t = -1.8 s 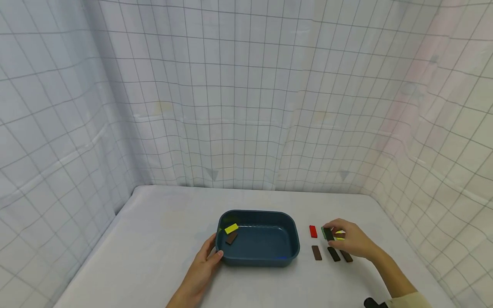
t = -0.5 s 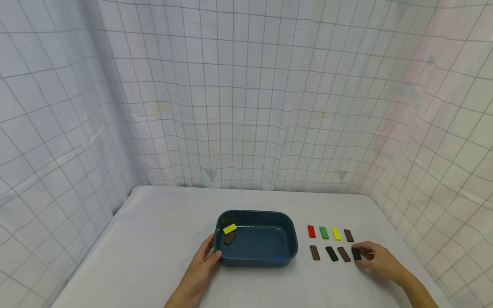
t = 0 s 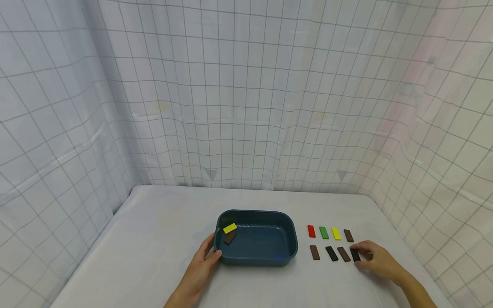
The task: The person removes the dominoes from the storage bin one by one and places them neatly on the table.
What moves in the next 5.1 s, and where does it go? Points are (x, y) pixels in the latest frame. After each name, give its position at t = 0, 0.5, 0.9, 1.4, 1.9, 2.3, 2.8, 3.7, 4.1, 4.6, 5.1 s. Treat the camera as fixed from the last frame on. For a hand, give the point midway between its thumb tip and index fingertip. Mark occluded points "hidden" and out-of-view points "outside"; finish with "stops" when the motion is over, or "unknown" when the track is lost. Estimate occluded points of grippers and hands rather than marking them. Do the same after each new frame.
brown domino: (230, 238) (230, 238) (230, 238) (230, 238) (230, 238) (230, 238) (230, 238) (230, 237) (232, 238) (233, 234) (240, 230)
right hand: (343, 256) (343, 250) (332, 241) (301, 229) (271, 226) (256, 227) (234, 229) (220, 237) (223, 238) (224, 234) (231, 230)

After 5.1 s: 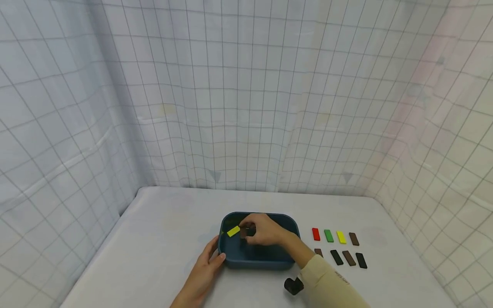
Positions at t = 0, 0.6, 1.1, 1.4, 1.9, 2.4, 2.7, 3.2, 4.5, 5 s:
brown domino: (243, 233) (257, 229) (270, 229) (277, 230) (290, 232) (303, 241) (311, 246) (323, 260) (325, 280) (325, 281)
right hand: (235, 232) (248, 230) (261, 228) (269, 229) (281, 232) (295, 240) (302, 246) (313, 260) (315, 278) (312, 256)

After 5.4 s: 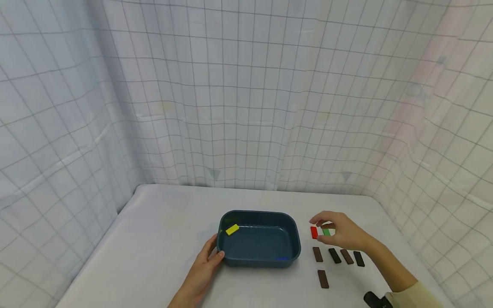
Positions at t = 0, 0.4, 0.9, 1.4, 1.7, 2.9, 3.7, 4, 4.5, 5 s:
yellow domino: (232, 229) (232, 229) (232, 229) (232, 229) (232, 229) (236, 235) (249, 229) (260, 225) (280, 223) (298, 227)
right hand: (304, 231) (291, 221) (256, 223) (234, 230) (226, 231) (225, 235) (237, 230) (248, 227) (268, 225) (286, 230)

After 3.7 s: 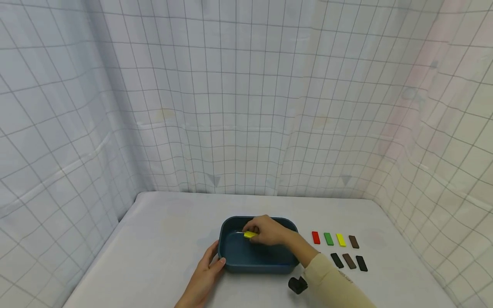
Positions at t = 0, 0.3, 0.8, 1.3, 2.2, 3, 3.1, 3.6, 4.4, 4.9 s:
yellow domino: (250, 234) (261, 230) (281, 228) (299, 232) (329, 253) (343, 280) stops
right hand: (238, 236) (249, 232) (269, 230) (288, 234) (316, 255) (330, 283) (329, 284) (327, 275) (288, 233) (264, 241)

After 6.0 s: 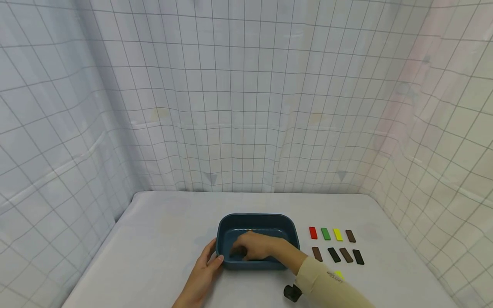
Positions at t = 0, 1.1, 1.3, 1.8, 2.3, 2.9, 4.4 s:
blue domino: hidden hidden hidden (278, 259) (279, 253) (291, 246) (351, 271)
right hand: (228, 258) (270, 262) (271, 262) (266, 258) (266, 250) (278, 240) (339, 264)

